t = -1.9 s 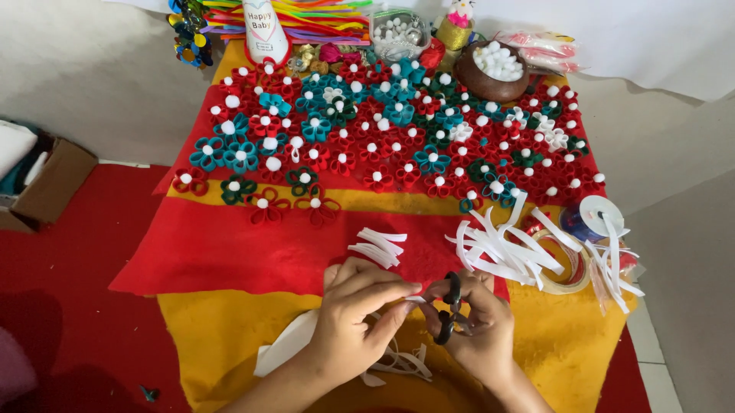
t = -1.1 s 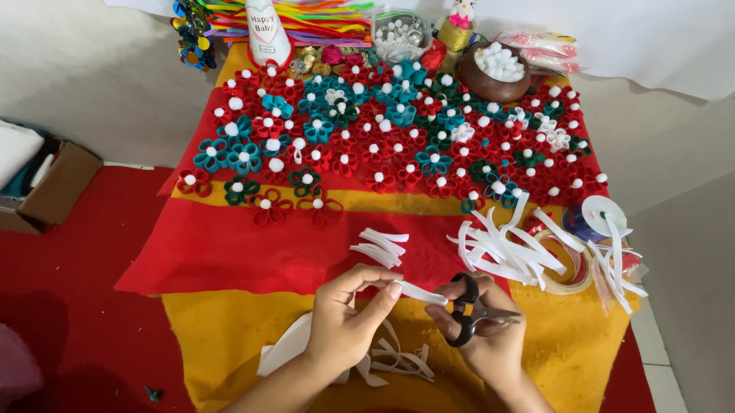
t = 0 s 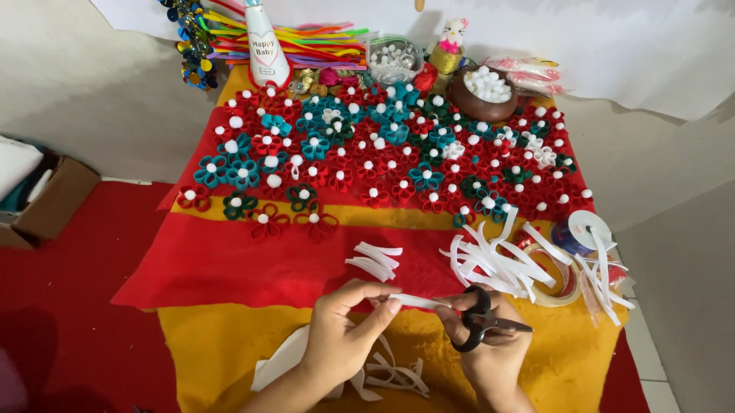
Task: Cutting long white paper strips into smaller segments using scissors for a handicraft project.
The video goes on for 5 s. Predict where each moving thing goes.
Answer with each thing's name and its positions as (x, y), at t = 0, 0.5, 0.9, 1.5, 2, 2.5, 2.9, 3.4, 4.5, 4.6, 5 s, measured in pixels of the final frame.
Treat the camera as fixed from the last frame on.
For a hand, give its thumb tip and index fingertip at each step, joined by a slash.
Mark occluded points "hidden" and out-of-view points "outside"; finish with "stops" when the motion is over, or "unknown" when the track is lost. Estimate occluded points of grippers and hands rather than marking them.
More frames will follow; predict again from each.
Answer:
black-handled scissors: (485, 322) (442, 342) (434, 344) (448, 350) (449, 351) (506, 327) (532, 312) (530, 283) (593, 274) (644, 286) (535, 257)
white paper strip: (417, 302) (402, 289) (415, 302) (419, 308) (418, 307) (382, 271) (361, 268) stops
left hand: (397, 303)/(400, 292) (387, 292)/(390, 284) (400, 304)/(406, 296) (401, 311)/(401, 298) (398, 309)/(399, 298) (360, 274)/(361, 270) (341, 270)/(341, 258) (295, 237)/(294, 238) (304, 252)/(301, 242) (309, 252)/(306, 241) (356, 274)/(356, 259)
right hand: (440, 311)/(457, 309) (466, 384)/(395, 363) (461, 380)/(395, 370) (481, 397)/(421, 337) (478, 391)/(418, 385) (469, 348)/(472, 309) (504, 321)/(513, 312) (515, 282)/(522, 269) (573, 268)/(595, 267) (598, 265)/(616, 271) (532, 266)/(532, 265)

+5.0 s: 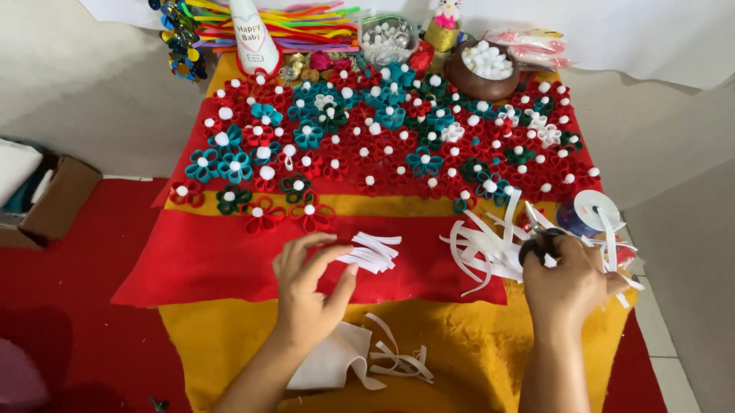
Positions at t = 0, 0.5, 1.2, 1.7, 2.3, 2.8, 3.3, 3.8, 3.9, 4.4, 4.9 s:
black-handled scissors: (540, 242) (508, 281) (428, 365) (447, 363) (448, 347) (462, 332) (461, 329) (446, 328) (456, 318) (460, 315) (450, 303)
white paper strip: hidden (456, 288) (394, 277) (398, 315) (400, 320) (403, 308) (400, 310) (400, 311) (400, 304) (408, 300) (413, 294)
left hand: (353, 267)/(352, 252) (415, 325)/(440, 308) (402, 283)/(402, 249) (388, 292)/(410, 264) (427, 333)/(424, 303) (411, 311)/(415, 302) (416, 312)/(416, 308) (408, 312)/(409, 308) (404, 303)/(407, 302) (403, 291)/(404, 286) (409, 301)/(413, 281)
right hand: (536, 251)/(537, 250) (464, 297)/(471, 291) (426, 349)/(418, 344) (424, 360)/(427, 343) (426, 333)/(427, 322) (429, 313)/(444, 309) (431, 321)/(441, 305) (418, 313)/(429, 304) (420, 318)/(434, 301) (407, 315)/(434, 295) (417, 300)/(430, 293)

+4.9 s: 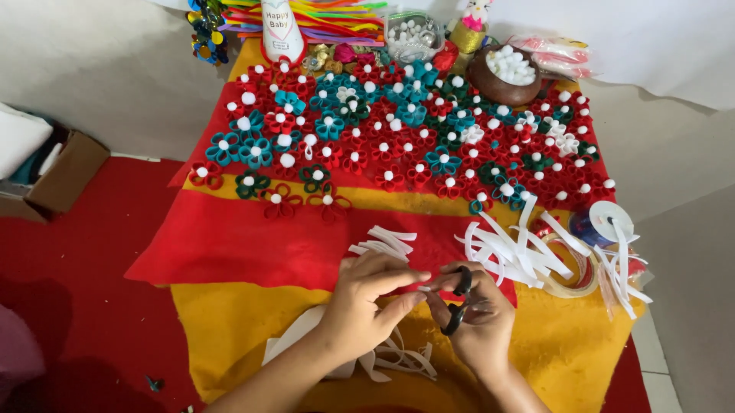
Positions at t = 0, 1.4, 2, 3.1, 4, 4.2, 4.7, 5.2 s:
black-handled scissors: (462, 301) (444, 359) (443, 361) (499, 356) (636, 264) (582, 249) (552, 240) (625, 265)
white paper strip: (426, 289) (423, 301) (428, 309) (400, 264) (368, 254) (368, 254) (368, 254) hidden
left hand: (421, 296)/(427, 276) (398, 276)/(400, 275) (405, 281)/(404, 279) (368, 252)/(371, 249) (334, 234)/(324, 214) (315, 231)/(332, 239) (335, 239)/(334, 236) (388, 280)/(401, 281)
right hand: (428, 296)/(442, 289) (480, 398)/(389, 361) (452, 403)/(397, 354) (490, 388)/(451, 374) (591, 251)/(621, 252) (575, 257)/(577, 243) (551, 253)/(560, 235) (567, 255)/(595, 248)

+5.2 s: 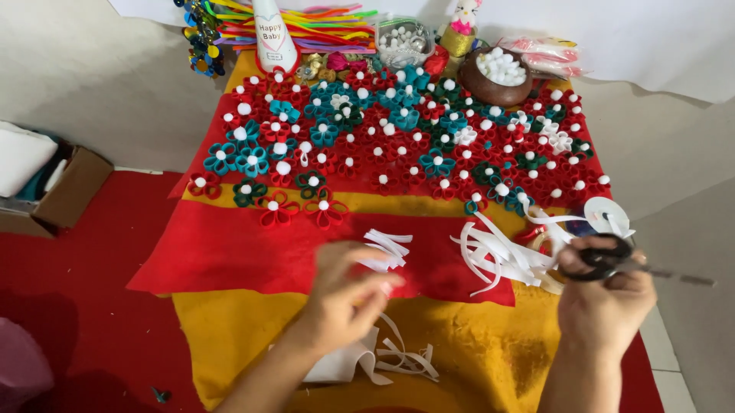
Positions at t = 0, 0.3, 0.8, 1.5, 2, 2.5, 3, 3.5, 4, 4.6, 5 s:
black-handled scissors: (620, 263) (474, 315) (448, 342) (457, 363) (459, 338) (474, 332) (470, 324) (472, 317) (481, 316) (492, 310) (509, 307)
white paper strip: (558, 243) (422, 285) (384, 290) (399, 312) (419, 319) (424, 320) (415, 294) (423, 294) (425, 293) (426, 296) (416, 284)
left hand: (386, 284)/(398, 284) (425, 314)/(437, 282) (383, 272)/(376, 246) (384, 282)/(391, 264) (411, 321)/(418, 315) (428, 329)/(420, 322) (396, 291)/(399, 283) (405, 296)/(406, 282) (406, 297)/(406, 278) (409, 297)/(412, 290) (394, 290)/(397, 279)
right hand: (563, 254)/(590, 246) (439, 313)/(455, 296) (427, 315)/(440, 314) (427, 346)/(448, 340) (429, 319)/(453, 313) (438, 328)/(464, 306) (423, 343)/(453, 287) (434, 309)/(467, 290) (441, 307)/(474, 291) (452, 306)/(487, 291) (479, 331)/(479, 275)

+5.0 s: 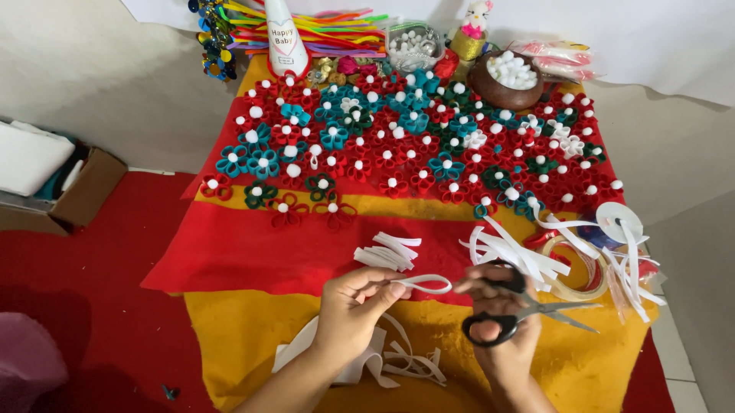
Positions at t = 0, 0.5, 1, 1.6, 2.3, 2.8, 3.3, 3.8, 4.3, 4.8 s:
black-handled scissors: (517, 306) (455, 361) (466, 375) (465, 376) (473, 372) (474, 371) (482, 360) (616, 348) (537, 302) (566, 299)
white paper strip: (423, 283) (431, 318) (444, 341) (439, 338) (442, 340) (449, 332) (453, 322) (397, 271) (381, 271) (369, 264)
left hand: (401, 288)/(404, 278) (409, 314)/(412, 303) (423, 334)/(428, 322) (421, 326)/(424, 315) (420, 324)/(423, 319) (420, 317)/(423, 309) (420, 314)/(421, 307) (369, 281)/(371, 273) (365, 269)/(367, 266) (354, 262)/(344, 231)
right hand: (486, 330)/(486, 274) (474, 394)/(422, 375) (467, 399)/(417, 377) (473, 406)/(413, 363) (492, 409)/(423, 343) outside/(454, 348) (520, 402)/(446, 392) (654, 392)/(568, 354) (510, 315)/(518, 305) (537, 304)/(545, 301)

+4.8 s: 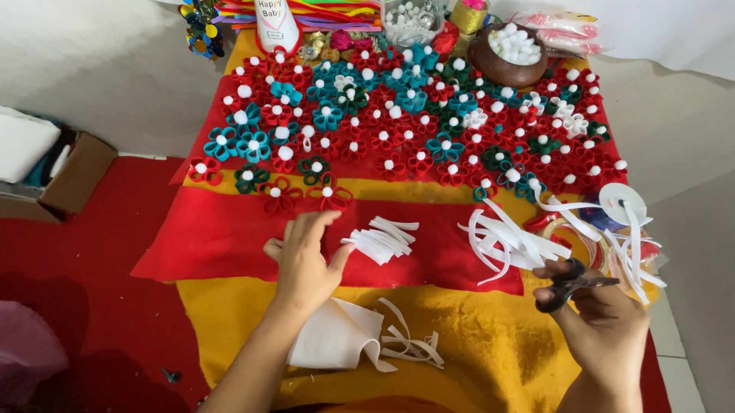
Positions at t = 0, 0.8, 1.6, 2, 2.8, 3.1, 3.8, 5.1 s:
black-handled scissors: (570, 285) (569, 268) (511, 247) (513, 277) (454, 356) (434, 372) (433, 366) (460, 310)
white paper strip: hidden hidden (508, 284) (468, 298) (401, 279) (402, 279) (410, 279) (419, 312)
left hand: (350, 248)/(339, 216) (380, 255)/(360, 259) (421, 292)/(408, 291) (438, 321)/(462, 290) (404, 271)/(398, 240) (405, 271)/(399, 239) (419, 282)/(414, 244) (434, 315)/(421, 311)
right hand: (540, 291)/(547, 287) (550, 267)/(557, 268) (507, 260)/(520, 248) (474, 296)/(484, 279) (432, 330)/(450, 327) (421, 338)/(437, 359) (430, 349)/(434, 349) (432, 319)/(446, 298)

